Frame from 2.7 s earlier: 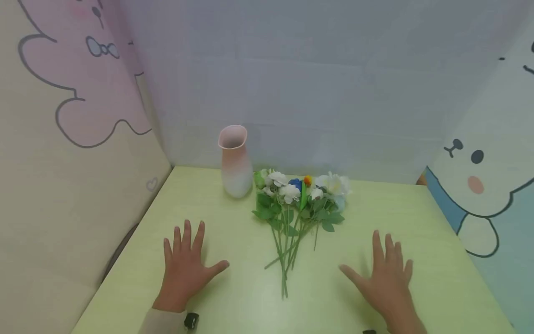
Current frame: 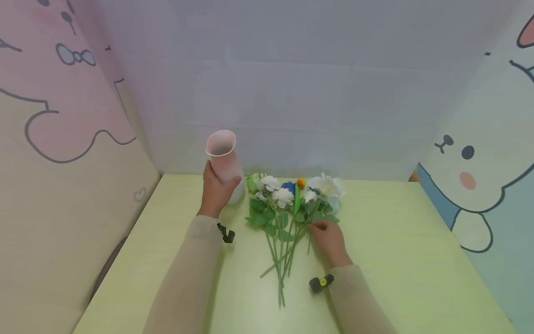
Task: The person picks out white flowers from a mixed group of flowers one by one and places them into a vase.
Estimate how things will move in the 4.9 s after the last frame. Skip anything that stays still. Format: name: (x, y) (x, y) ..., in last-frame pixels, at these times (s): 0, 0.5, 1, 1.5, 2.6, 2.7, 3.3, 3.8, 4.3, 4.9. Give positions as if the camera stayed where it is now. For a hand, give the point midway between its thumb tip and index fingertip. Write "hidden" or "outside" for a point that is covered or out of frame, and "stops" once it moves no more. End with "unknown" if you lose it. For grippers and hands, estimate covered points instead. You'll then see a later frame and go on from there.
pink and white vase: (226, 167) (226, 167) (225, 169) (226, 177) (224, 188) (224, 189) (224, 198) (225, 204) stops
white iris with yellow markings: (326, 188) (331, 188) (333, 190) (338, 192) (340, 189) (339, 189) (341, 190) (338, 186) (328, 182) (322, 164)
left hand: (222, 168) (223, 170) (223, 173) (223, 181) (222, 193) (222, 195) (222, 204) (223, 211) stops
right hand: (311, 226) (314, 225) (317, 226) (316, 224) (319, 220) (318, 220) (317, 221) (317, 219) (314, 219) (301, 206)

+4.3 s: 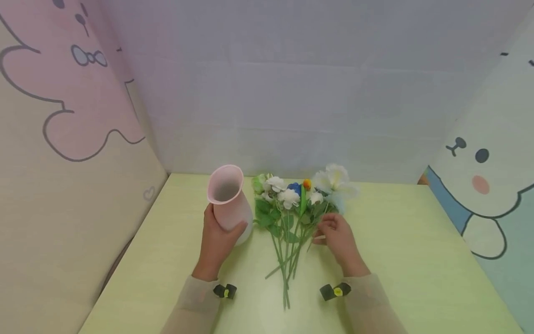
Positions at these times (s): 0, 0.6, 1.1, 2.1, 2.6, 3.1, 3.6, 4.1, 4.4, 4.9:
white iris with yellow markings: (335, 184) (329, 166) (324, 145) (301, 112) (281, 111) (257, 110) (251, 118) (231, 153) stops
right hand: (319, 220) (306, 208) (292, 189) (256, 155) (245, 158) (238, 158) (238, 162) (237, 169) (242, 172) (265, 178)

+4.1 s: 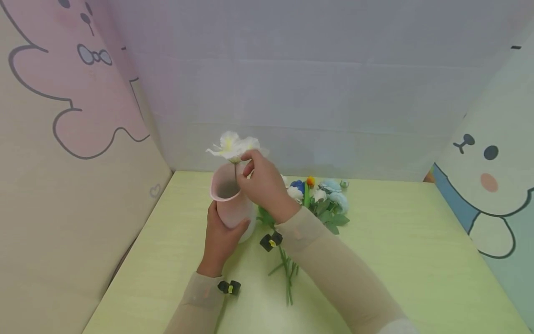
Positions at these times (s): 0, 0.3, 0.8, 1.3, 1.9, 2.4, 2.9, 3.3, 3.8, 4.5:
right hand: (239, 166) (245, 170) (267, 175) (288, 185) (293, 199) (293, 207) (292, 210) (288, 211) (286, 220) (291, 220)

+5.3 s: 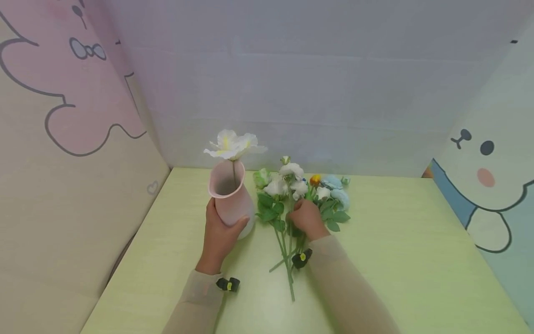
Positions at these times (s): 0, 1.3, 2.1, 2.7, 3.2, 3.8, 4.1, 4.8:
white peony spray with green bud: (293, 182) (297, 172) (300, 155) (302, 134) (332, 124) (345, 115) (352, 110) (347, 106)
right hand: (292, 215) (291, 194) (285, 182) (284, 162) (302, 149) (311, 134) (316, 128) (309, 125)

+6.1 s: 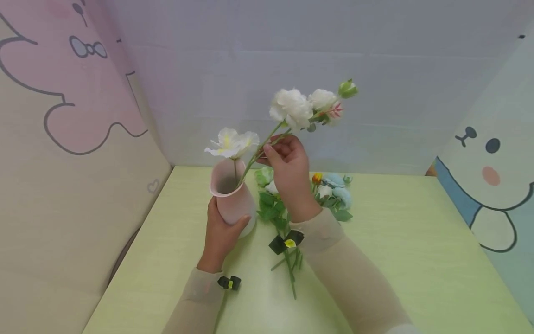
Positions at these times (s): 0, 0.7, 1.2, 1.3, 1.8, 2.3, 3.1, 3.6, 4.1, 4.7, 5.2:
white peony spray with green bud: (298, 114) (284, 125) (276, 125) (276, 124) (253, 127) (231, 131) (196, 144) (190, 155) (186, 158) stops
right hand: (267, 143) (256, 155) (253, 155) (253, 155) (240, 160) (227, 163) (215, 172) (221, 168) (225, 173) (272, 181) (285, 202)

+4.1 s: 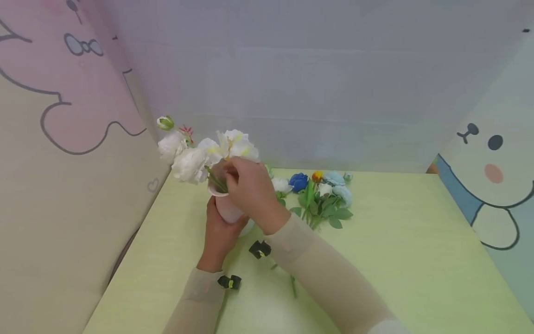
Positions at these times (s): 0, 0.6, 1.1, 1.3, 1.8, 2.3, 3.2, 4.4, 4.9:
single white rose: (281, 186) (281, 186) (281, 186) (281, 186) (281, 186) (281, 186) (281, 185) (294, 169) (291, 162)
right hand: (224, 172) (272, 180) (285, 201) (284, 205) (286, 210) (285, 218) (283, 226) (285, 213) (287, 211)

